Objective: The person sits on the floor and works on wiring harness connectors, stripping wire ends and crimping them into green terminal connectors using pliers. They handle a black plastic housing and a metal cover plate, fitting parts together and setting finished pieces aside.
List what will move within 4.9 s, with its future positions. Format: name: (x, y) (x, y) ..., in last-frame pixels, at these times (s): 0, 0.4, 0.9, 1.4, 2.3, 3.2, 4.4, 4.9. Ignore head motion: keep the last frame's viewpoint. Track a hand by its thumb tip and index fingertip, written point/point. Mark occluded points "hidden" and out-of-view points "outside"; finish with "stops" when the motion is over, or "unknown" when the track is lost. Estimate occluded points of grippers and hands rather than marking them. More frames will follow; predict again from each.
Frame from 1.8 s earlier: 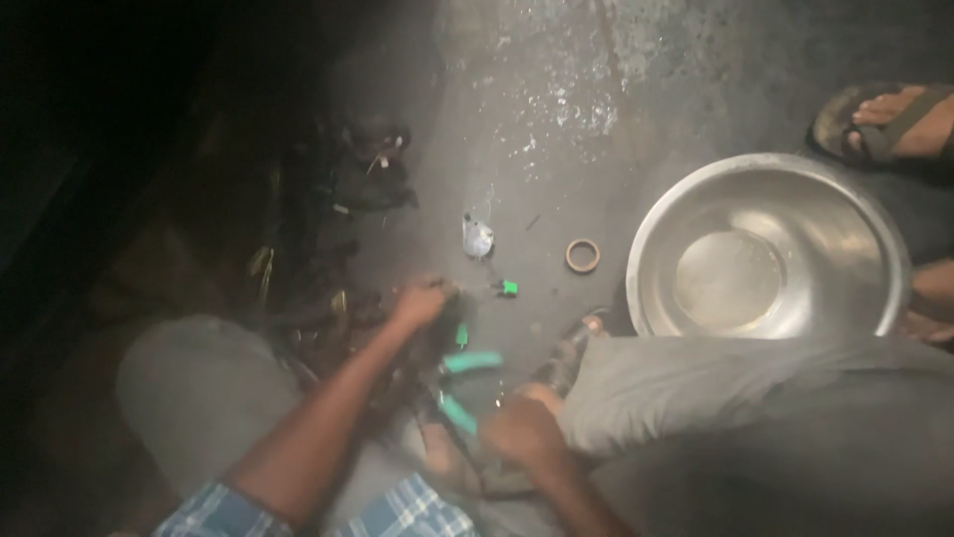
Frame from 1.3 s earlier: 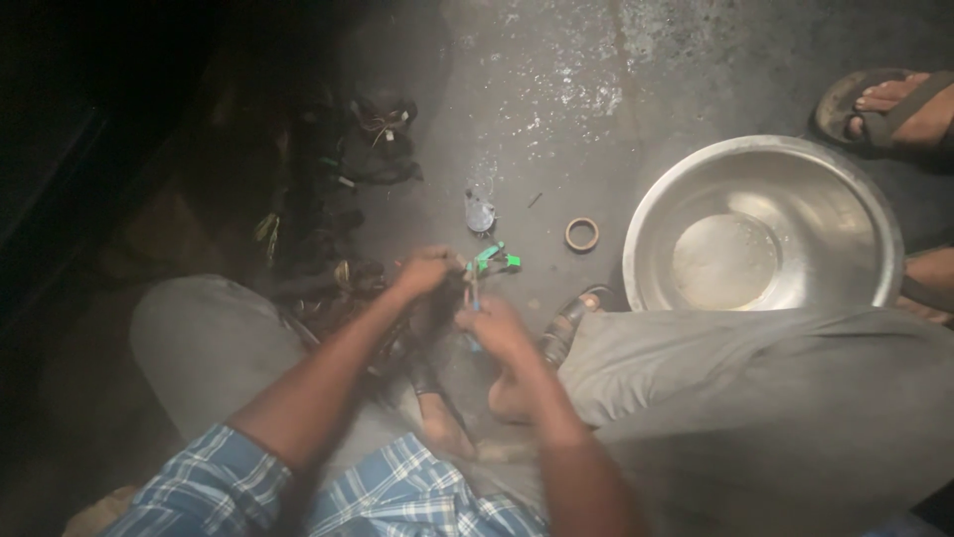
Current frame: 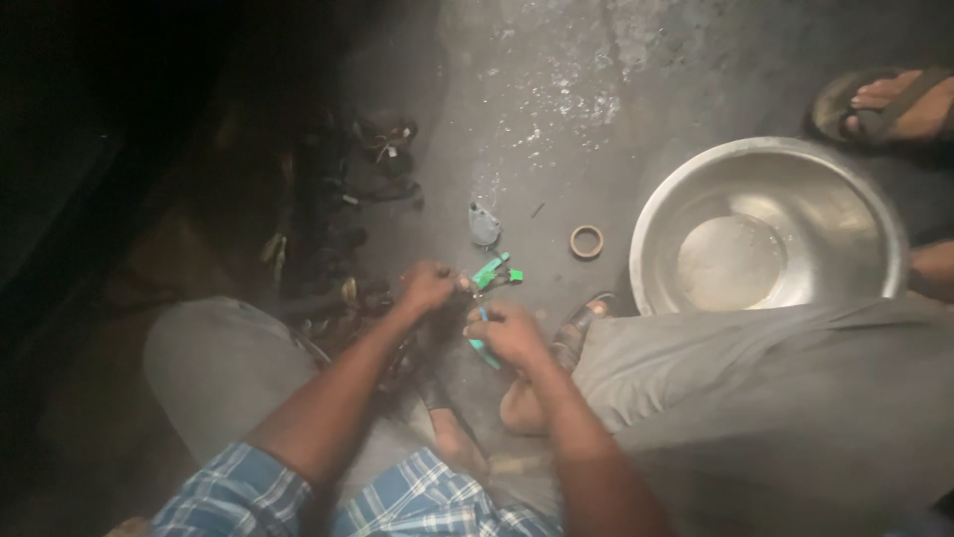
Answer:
teal-handled cutting pliers: (477, 346) (477, 346) (477, 346) hidden hidden (527, 316) (521, 257) (520, 255)
red-handled wire stripper: (481, 310) (479, 305) (501, 310) (582, 287) stops
green connector with short wire: (487, 272) (487, 270) (510, 362) stops
left hand: (465, 282)/(454, 283) (461, 279)/(452, 273) (426, 243)/(419, 237) (442, 263)/(441, 252) (457, 259)/(461, 265) (476, 253)/(477, 252) (483, 248)/(485, 240) (483, 248)/(485, 243)
right hand: (470, 331)/(472, 320) (469, 326)/(488, 335) (473, 327)/(500, 332) (466, 316)/(466, 300) (475, 334)/(482, 311) (504, 320)/(508, 317) (519, 279)/(517, 237) (524, 274)/(511, 234)

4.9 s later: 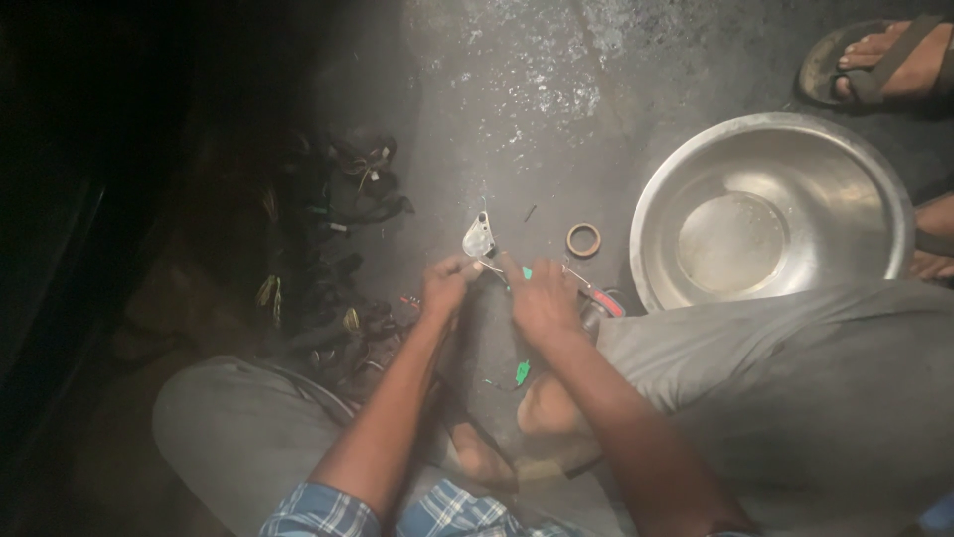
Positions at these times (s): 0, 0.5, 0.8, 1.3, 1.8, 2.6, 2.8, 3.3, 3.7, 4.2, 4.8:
teal-handled cutting pliers: (517, 277) (518, 279) (519, 281) (516, 284) (519, 279) (524, 302) (521, 288) stops
black teardrop housing with wired green plug: (479, 237) (480, 236) (480, 236) (481, 235) (482, 237) (486, 242) (485, 242) (484, 241) (488, 241) (495, 245) (496, 247)
right hand: (524, 294)/(506, 253) (523, 289)/(514, 260) (525, 292)/(513, 267) (524, 300)/(520, 267) (536, 284)/(536, 265) (503, 306)/(495, 289) (534, 310)/(541, 272) (546, 296)/(551, 291) (548, 295)/(548, 286) (542, 314)/(546, 313) (522, 311)/(529, 311)

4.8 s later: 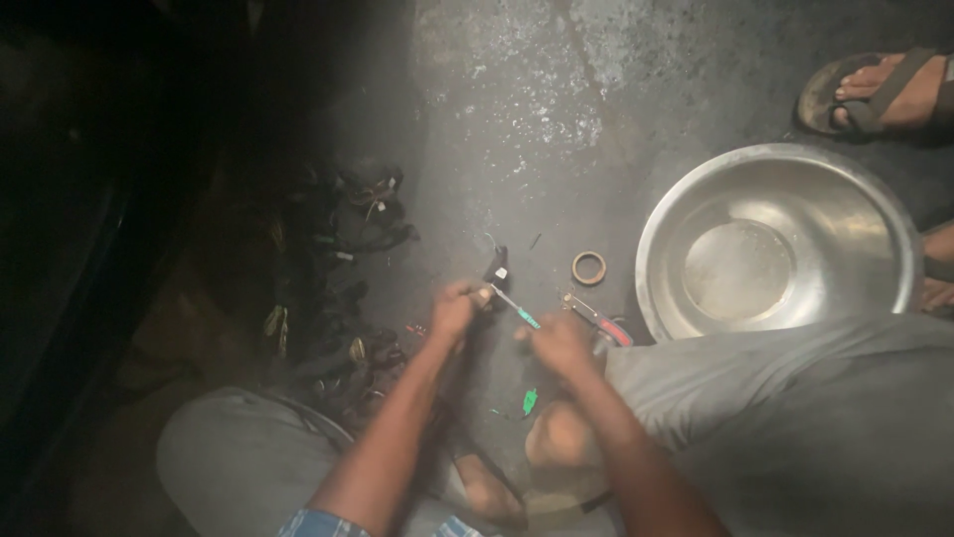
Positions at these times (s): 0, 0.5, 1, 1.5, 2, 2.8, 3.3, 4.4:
teal-handled cutting pliers: (525, 315) (524, 328) (516, 321) (503, 331) (535, 319) (544, 322) stops
black teardrop housing with wired green plug: (496, 273) (496, 273) (492, 269) (491, 271) (492, 269) (479, 263) (467, 336) (492, 466)
left hand: (486, 293)/(492, 291) (485, 294)/(490, 293) (483, 292)/(487, 289) (480, 297)/(484, 293) (494, 303)/(494, 295) (452, 269)/(469, 262) (454, 342)/(481, 326) outside/(483, 421)
right hand: (523, 336)/(530, 336) (518, 353)/(501, 345) (515, 345)/(499, 338) (484, 344)/(478, 332) (518, 331)/(540, 334) (493, 274)/(492, 271) (531, 403)/(555, 367) (554, 521)/(555, 508)

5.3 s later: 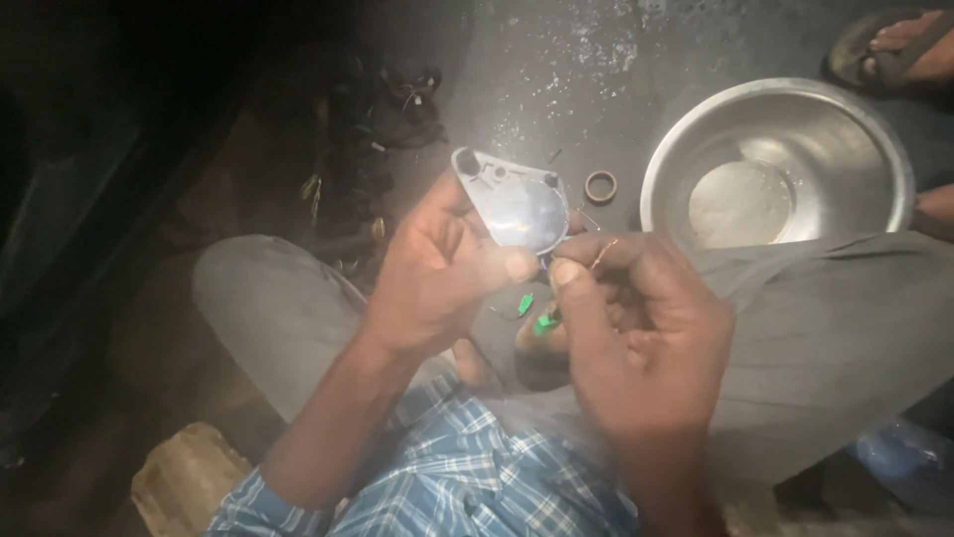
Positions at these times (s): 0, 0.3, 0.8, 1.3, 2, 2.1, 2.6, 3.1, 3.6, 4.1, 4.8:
black teardrop housing with wired green plug: (517, 204) (513, 193) (533, 216) (536, 204) (564, 236) (562, 237) (577, 258) (565, 254) (564, 261) (590, 260) (628, 251)
left hand: (525, 260)/(527, 178) (510, 242)/(516, 169) (527, 275)/(529, 186) (536, 260)/(541, 185) (552, 289)/(567, 223) (549, 291)/(571, 226) (536, 313)/(581, 238) (544, 335)/(588, 234) (548, 346)/(590, 243) (565, 351)/(607, 239) (602, 332)/(633, 236)
right hand: (562, 276)/(560, 265) (575, 295)/(579, 234) (584, 333)/(565, 315) (556, 309)/(564, 285) (586, 337)/(584, 328) (583, 325)/(583, 312) (606, 328)/(602, 311) (596, 321)/(591, 299) (600, 365)/(580, 314) (598, 358)/(596, 316) (632, 321)/(647, 312)

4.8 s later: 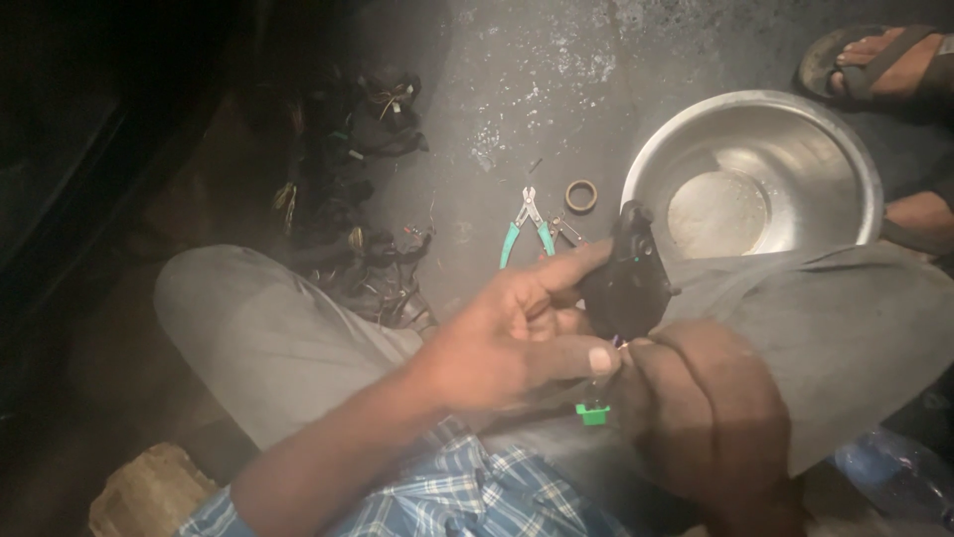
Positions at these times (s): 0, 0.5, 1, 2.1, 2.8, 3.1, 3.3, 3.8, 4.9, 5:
black teardrop housing with wired green plug: (626, 280) (635, 292) (603, 269) (612, 301) (573, 306) (583, 317) (587, 331) (568, 309) (538, 285) (553, 290)
left hand: (603, 364)/(630, 264) (609, 376)/(637, 256) (578, 346)/(618, 248) (582, 342)/(615, 240) (550, 371)/(587, 285) (560, 382)/(588, 292) (566, 374)/(595, 295) (557, 371)/(575, 292) (530, 341)/(540, 261) (539, 337)/(549, 256)
right hand: (629, 349)/(645, 341) (636, 364)/(649, 366) (623, 354)/(649, 329) (632, 360)/(631, 352) (591, 404)/(587, 368) (592, 391)/(594, 377) (600, 390)/(599, 387) (588, 391)/(590, 361) (549, 338)/(556, 328) (562, 337)/(561, 334)

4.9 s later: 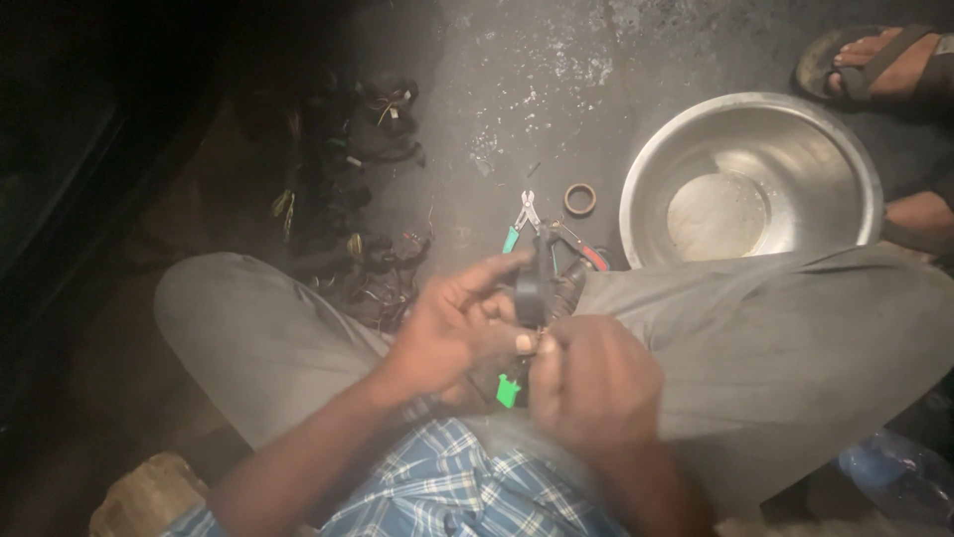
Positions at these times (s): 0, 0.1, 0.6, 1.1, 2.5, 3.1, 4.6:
black teardrop housing with wired green plug: (534, 286) (549, 291) (534, 285) (532, 308) (520, 299) (536, 320) (524, 328)
left hand: (527, 344)/(535, 262) (536, 339)/(544, 256) (523, 331)/(539, 264) (525, 350)/(536, 278) (516, 333)/(532, 286) (526, 355)/(538, 282) (509, 377)/(541, 333)
right hand: (546, 340)/(553, 329) (559, 338)/(559, 335) (550, 363)/(552, 333) (552, 356)/(549, 354) (543, 351)/(549, 338) (552, 355)/(552, 356) (549, 363)/(572, 317)

